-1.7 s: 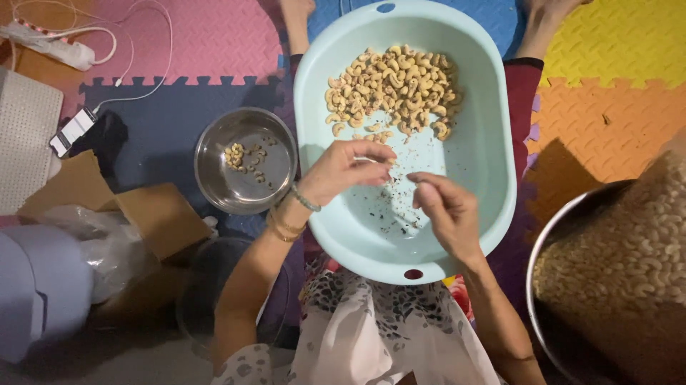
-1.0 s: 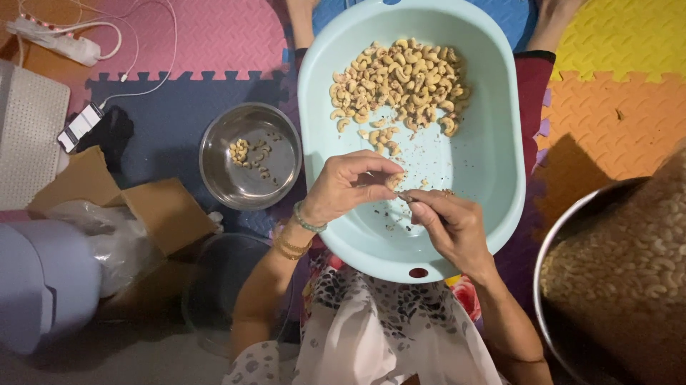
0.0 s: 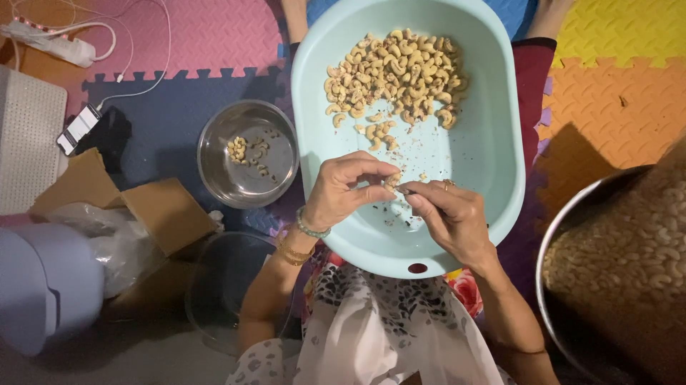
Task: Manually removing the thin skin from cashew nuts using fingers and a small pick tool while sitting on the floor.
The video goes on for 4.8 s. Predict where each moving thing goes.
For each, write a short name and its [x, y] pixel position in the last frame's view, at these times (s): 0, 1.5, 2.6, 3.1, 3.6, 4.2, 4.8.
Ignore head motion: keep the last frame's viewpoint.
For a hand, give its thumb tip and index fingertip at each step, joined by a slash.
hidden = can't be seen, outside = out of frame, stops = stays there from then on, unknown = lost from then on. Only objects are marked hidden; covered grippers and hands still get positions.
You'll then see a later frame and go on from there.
thin black-handled pick tool: [412, 192] [436, 203] [441, 196] [440, 203] [446, 202] [445, 200] [439, 208]
right hand: [414, 197]/[402, 187] [407, 197]/[397, 189] [414, 183]/[408, 173] [410, 197]/[404, 187] [410, 198]/[404, 189] [420, 187]/[412, 181] [411, 201]/[402, 192]

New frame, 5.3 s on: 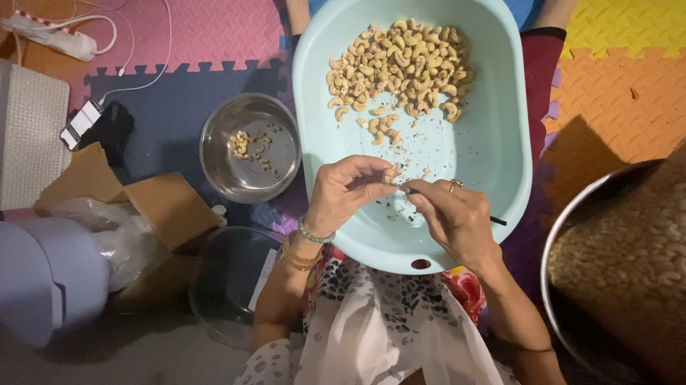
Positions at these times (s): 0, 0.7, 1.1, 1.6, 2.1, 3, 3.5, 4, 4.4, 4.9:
thin black-handled pick tool: [446, 202] [452, 197] [450, 201] [451, 201] [455, 197] [455, 199] [458, 193] [441, 201] [443, 200] [438, 203]
right hand: [416, 196]/[406, 186] [416, 183]/[410, 177] [418, 191]/[410, 184] [419, 194]/[409, 188] [415, 190]/[411, 182] [418, 189]/[413, 182] [429, 181]/[421, 169] [410, 194]/[401, 184] stops

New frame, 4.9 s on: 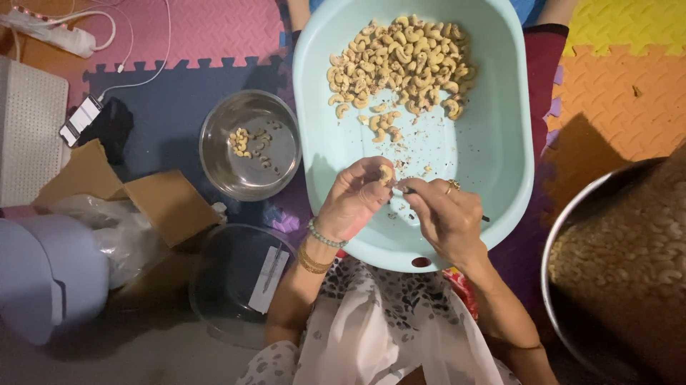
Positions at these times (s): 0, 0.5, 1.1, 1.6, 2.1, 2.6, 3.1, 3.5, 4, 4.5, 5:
thin black-handled pick tool: [439, 202] [439, 199] [436, 188] [442, 185] [434, 188] [438, 188] [437, 195] [442, 201] [437, 193] [453, 211] [455, 213]
pale cashew nut: [386, 174] [387, 173] [390, 171] [398, 175] [406, 182] [403, 181] [396, 186] [406, 195] [405, 201] [392, 190] [393, 191]
left hand: [385, 187]/[390, 164] [384, 181]/[392, 162] [377, 177]/[390, 168] [388, 180]/[393, 169] [393, 183]/[399, 175] [387, 176]/[397, 170] [387, 192]/[393, 175] [397, 205]/[405, 186] [394, 201]/[400, 186] [378, 190]/[386, 176] [382, 191]/[390, 177]
right hand: [410, 193]/[402, 184] [409, 189]/[403, 181] [421, 183]/[413, 177] [414, 185]/[423, 159] [401, 189]/[406, 189] [406, 185]/[411, 168] [426, 194]/[420, 180] [411, 196]/[413, 184] [412, 195]/[412, 197] [423, 207]/[413, 196] [420, 214]/[410, 202]

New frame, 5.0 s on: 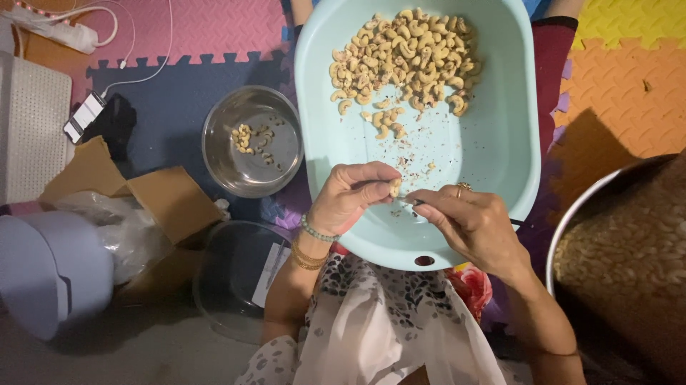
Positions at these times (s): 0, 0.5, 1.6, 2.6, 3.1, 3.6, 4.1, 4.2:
thin black-handled pick tool: [459, 210] [459, 209] [493, 185] [478, 169] [437, 176] [453, 191] stops
pale cashew nut: [394, 187] [397, 188] hidden [255, 168] stops
left hand: [384, 187]/[393, 172] [385, 187]/[393, 174] [275, 150]/[269, 139] [378, 107]/[380, 95] [395, 175]/[404, 149] [388, 173]/[396, 156] [381, 169]/[392, 156] [381, 167]/[395, 155]
right hand: [423, 210]/[413, 199] [425, 209]/[412, 199] [486, 185]/[476, 169] [473, 167]/[460, 156] [422, 169]/[415, 159] [420, 180]/[412, 171] [422, 183]/[414, 175] [422, 185]/[413, 176]

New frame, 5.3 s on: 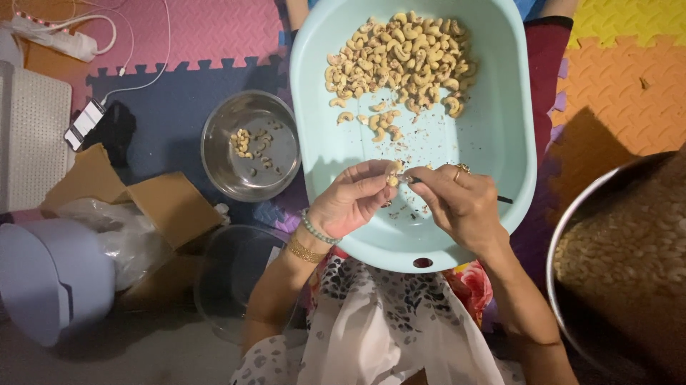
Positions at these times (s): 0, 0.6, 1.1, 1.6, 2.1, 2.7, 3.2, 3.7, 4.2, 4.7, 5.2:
thin black-handled pick tool: [452, 188] [440, 183] [441, 186] [442, 194] [445, 199] [441, 193] [448, 202] [450, 202] [450, 202] [452, 198] [456, 200]
left hand: [382, 178]/[394, 165] [385, 179]/[391, 161] [394, 183]/[401, 165] [382, 179]/[391, 161] [381, 180]/[391, 162] [382, 182]/[393, 165] [379, 180]/[392, 164] [377, 180]/[388, 164] [381, 185]/[392, 170] [381, 186]/[389, 170] [379, 179]/[388, 163]
right hand: [417, 181]/[410, 174] [410, 185]/[414, 165] [411, 182]/[410, 170] [418, 189]/[406, 179] [412, 191]/[403, 180] [419, 190]/[408, 183] [418, 198]/[405, 187] [416, 200]/[404, 191] [417, 199]/[405, 192] [413, 193]/[408, 180] [423, 192]/[413, 183]

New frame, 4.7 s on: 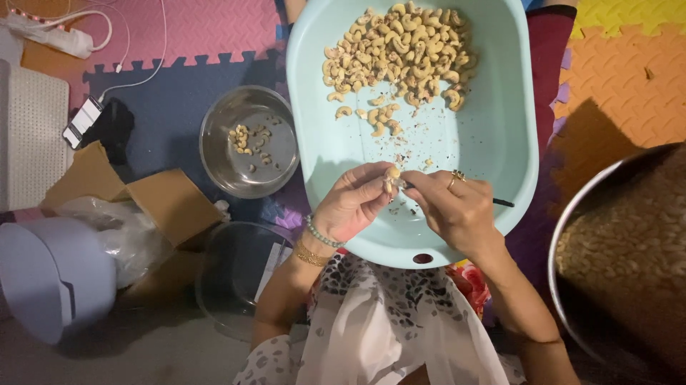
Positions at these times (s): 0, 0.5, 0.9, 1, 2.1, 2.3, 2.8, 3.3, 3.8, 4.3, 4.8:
thin black-handled pick tool: [452, 194] [456, 196] [440, 186] [440, 189] [448, 199] [449, 199] [450, 197] [450, 199] [448, 196] [439, 186] [444, 192]
pale cashew nut: [391, 176] [392, 169] [406, 178] [405, 178] [395, 170] [395, 170] [395, 174] [394, 169] [391, 169] stops
left hand: [381, 182]/[389, 165] [378, 174]/[388, 158] [394, 180]/[403, 164] [393, 179]/[404, 163] [380, 178]/[386, 160] [380, 179]/[386, 161] [382, 184]/[388, 167] [387, 181]/[388, 165] [384, 182]/[378, 162] [377, 174]/[373, 154] [381, 177]/[379, 157]
right hand: [413, 188]/[407, 175] [423, 188]/[413, 179] [415, 178]/[413, 167] [419, 181]/[417, 172] [413, 190]/[406, 181] [415, 191]/[406, 183] [412, 188]/[407, 178] [415, 187]/[405, 183] [410, 185]/[405, 180] [416, 173]/[405, 173] [407, 179]/[400, 175]

